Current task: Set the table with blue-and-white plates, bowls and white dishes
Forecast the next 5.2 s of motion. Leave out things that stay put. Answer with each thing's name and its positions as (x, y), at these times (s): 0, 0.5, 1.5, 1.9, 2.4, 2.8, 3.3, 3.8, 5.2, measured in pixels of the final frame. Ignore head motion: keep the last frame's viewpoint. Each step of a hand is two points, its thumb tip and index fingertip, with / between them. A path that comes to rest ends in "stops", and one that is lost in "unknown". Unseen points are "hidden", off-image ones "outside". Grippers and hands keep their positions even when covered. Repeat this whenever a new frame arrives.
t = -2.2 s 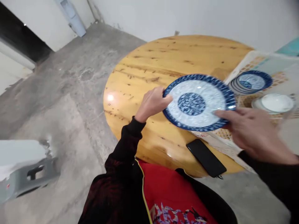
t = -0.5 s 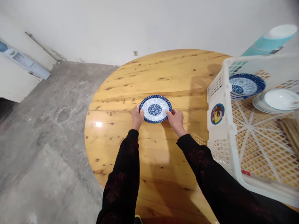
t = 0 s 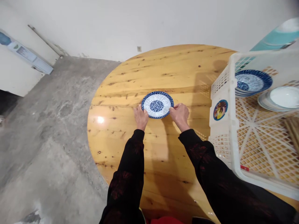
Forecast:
blue-and-white plate: (157, 105) (158, 102) (152, 178) (149, 176) (148, 177) (149, 176) (147, 171) (143, 168) (143, 168)
left hand: (143, 111)/(143, 106) (140, 105)/(141, 107) (134, 176)/(138, 173) (131, 174)/(135, 172) (130, 173)/(134, 171) (131, 172)/(135, 171) (130, 168)/(134, 168) (121, 171)/(124, 168) (83, 206)/(88, 201)
right hand: (172, 109)/(171, 109) (175, 113)/(177, 113) (168, 190)/(168, 182) (163, 189)/(163, 180) (161, 190)/(164, 183) (160, 190)/(164, 184) (158, 183)/(162, 178) (164, 190)/(168, 184) (94, 222)/(103, 220)

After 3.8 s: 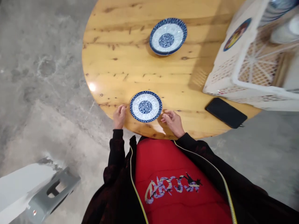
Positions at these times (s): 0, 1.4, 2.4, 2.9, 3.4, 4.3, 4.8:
blue-and-white plate: (168, 36) (168, 36) (168, 36) (166, 40) (171, 33) (101, 59) (106, 60)
left hand: (123, 108)/(125, 107) (91, 137)/(94, 135) (90, 62)/(95, 64) (147, 34)/(148, 37) (156, 21)/(156, 24) (97, 47)/(101, 51) (103, 48)/(106, 52)
right hand: (161, 114)/(163, 113) (104, 136)/(110, 138) (146, 57)/(146, 60) (174, 54)/(172, 56) (176, 48)/(177, 49) (100, 72)/(102, 75) (105, 72)/(107, 75)

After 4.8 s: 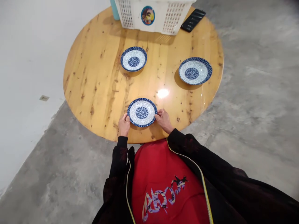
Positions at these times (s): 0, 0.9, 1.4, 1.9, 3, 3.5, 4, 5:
blue-and-white plate: (134, 59) (134, 59) (134, 59) (134, 59) (134, 62) (130, 69) (124, 79) (79, 119)
left hand: (129, 116)/(131, 115) (127, 117)/(129, 116) (128, 117)/(130, 117) (125, 118)/(127, 119) (122, 68)/(123, 70) unknown
right hand: (154, 116)/(157, 114) (152, 116)/(153, 115) (152, 115)/(152, 115) (154, 112)/(154, 113) (146, 62)/(147, 63) unknown

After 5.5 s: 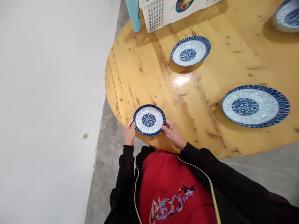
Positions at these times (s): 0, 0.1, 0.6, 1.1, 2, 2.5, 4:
blue-and-white plate: (149, 120) (147, 115) (142, 106) (141, 102) (140, 102) (142, 104) (143, 107)
left hand: (134, 123)/(137, 120) (133, 119)/(136, 117) (133, 106)/(137, 105) (135, 99)/(137, 99) (135, 101)/(135, 104) (136, 105)/(134, 107) (138, 105)/(137, 108)
right hand: (160, 125)/(160, 125) (157, 123)/(158, 122) (151, 117)/(152, 116) (151, 113)/(151, 113) (152, 112)/(151, 113) (156, 114)/(155, 114) (158, 117)/(156, 119)

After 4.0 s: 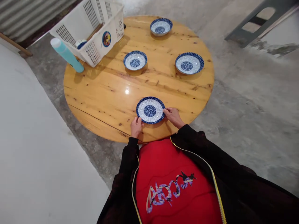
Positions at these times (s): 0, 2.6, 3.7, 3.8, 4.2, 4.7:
blue-and-white plate: (135, 60) (107, 99) (91, 98) stops
left hand: (140, 117)/(141, 120) (99, 107)/(102, 108) (84, 107)/(86, 110) (84, 106)/(86, 109) (86, 105)/(86, 107) (87, 106)/(86, 109)
right hand: (163, 109)/(163, 112) (116, 102)/(116, 100) (109, 106)/(107, 107) (110, 110)/(107, 110) (103, 125)/(105, 125) (111, 124)/(108, 124)

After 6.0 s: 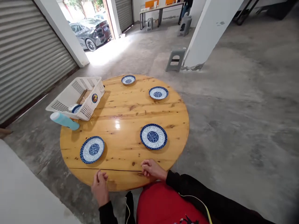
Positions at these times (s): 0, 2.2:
left hand: (102, 169)/(102, 168) (192, 73)/(191, 74)
right hand: (143, 168)/(142, 167) (198, 68)/(195, 74)

